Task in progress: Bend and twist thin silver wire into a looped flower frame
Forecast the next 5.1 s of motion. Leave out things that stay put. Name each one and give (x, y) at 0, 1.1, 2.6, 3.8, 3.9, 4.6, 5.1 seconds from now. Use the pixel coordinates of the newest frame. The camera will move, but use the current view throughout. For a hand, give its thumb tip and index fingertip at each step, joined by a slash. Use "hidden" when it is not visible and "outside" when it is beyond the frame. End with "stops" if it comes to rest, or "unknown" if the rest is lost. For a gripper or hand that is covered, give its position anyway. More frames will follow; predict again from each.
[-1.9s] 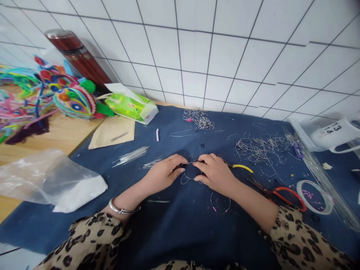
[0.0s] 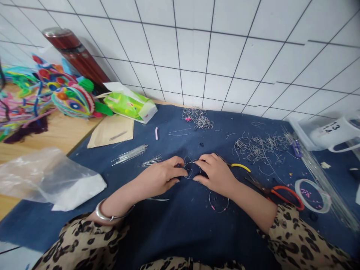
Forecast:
left hand: (176, 178)/(188, 177) (181, 183)/(182, 188) (188, 180)/(189, 183) (186, 177)/(189, 178) (186, 177)/(189, 179) (187, 176)/(190, 179) (190, 179)/(191, 180)
right hand: (195, 178)/(196, 163) (195, 177)/(195, 163) (203, 179)/(205, 181) (202, 173)/(204, 176) stops

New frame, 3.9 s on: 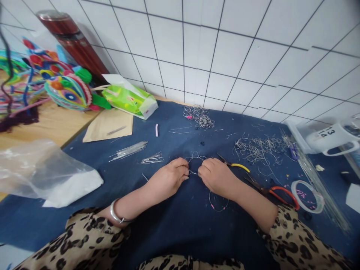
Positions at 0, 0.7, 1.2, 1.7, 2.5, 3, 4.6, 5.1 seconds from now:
short thin silver wire: hidden hidden hidden hidden hidden hidden (151, 164) (201, 189)
left hand: (187, 175)/(190, 177) (188, 174)/(191, 177) (191, 177)/(192, 179) (186, 175)/(195, 170) (200, 187)/(203, 161) (155, 209)/(164, 189) unknown
right hand: (203, 173)/(204, 176) (204, 173)/(204, 177) (202, 173)/(203, 176) (210, 167)/(208, 165) (208, 168)/(201, 159) (239, 195)/(239, 193) (229, 197)/(223, 192) (227, 184)/(221, 177)

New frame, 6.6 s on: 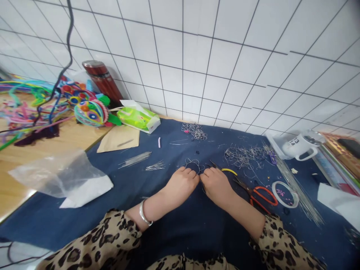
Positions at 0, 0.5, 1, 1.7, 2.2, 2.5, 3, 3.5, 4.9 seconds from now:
short thin silver wire: (200, 176) (200, 178) (200, 176) (199, 172) (199, 172) (199, 173) (198, 174) (191, 183) hidden
left hand: (194, 181)/(194, 184) (194, 184)/(194, 187) (193, 182)/(194, 184) (196, 173)/(197, 175) stops
right hand: (205, 180)/(205, 183) (205, 182)/(204, 186) (204, 181)/(204, 183) (202, 173)/(201, 173) (202, 172)/(201, 172) (202, 172)/(201, 173) (201, 174)/(200, 174) (198, 182)/(193, 183) (192, 192)/(192, 192)

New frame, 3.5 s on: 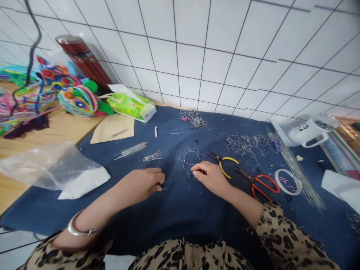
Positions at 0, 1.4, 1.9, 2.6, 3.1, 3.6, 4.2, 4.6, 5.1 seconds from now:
short thin silver wire: hidden (187, 180) (180, 179) (191, 170) (201, 163) (200, 163) (198, 163) stops
right hand: (197, 172)/(192, 173) (192, 181)/(192, 182) (196, 176)/(195, 177) (197, 172)/(195, 175) (206, 168)/(204, 171) (205, 167)/(204, 171) (201, 166)/(200, 164) stops

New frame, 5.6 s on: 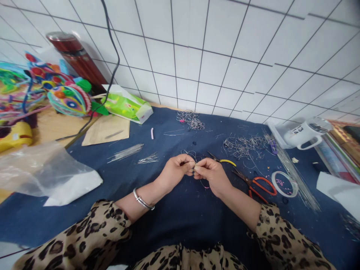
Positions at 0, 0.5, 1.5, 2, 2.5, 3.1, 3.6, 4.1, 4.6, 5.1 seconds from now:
short thin silver wire: (193, 167) (195, 168) (190, 175) (189, 176) (189, 176) (189, 176) (189, 176) (189, 176) hidden hidden
short thin silver wire: hidden hidden hidden (165, 184) (189, 175) (188, 168) (190, 166) stops
left hand: (195, 164)/(195, 165) (196, 165)/(197, 168) (178, 172)/(178, 171) (160, 182)/(158, 187) (186, 176)/(183, 177) (173, 169)/(175, 173) (183, 164)/(185, 166) (179, 167)/(182, 171) (183, 170)/(183, 174) (189, 168)/(188, 171)
right hand: (197, 168)/(197, 168) (198, 168)/(198, 169) (192, 174)/(192, 173) (193, 171)/(191, 170) (192, 176)/(188, 176) (199, 165)/(196, 168) (199, 165)/(196, 169) (198, 168)/(194, 170) (199, 171)/(194, 173) (196, 173)/(194, 172)

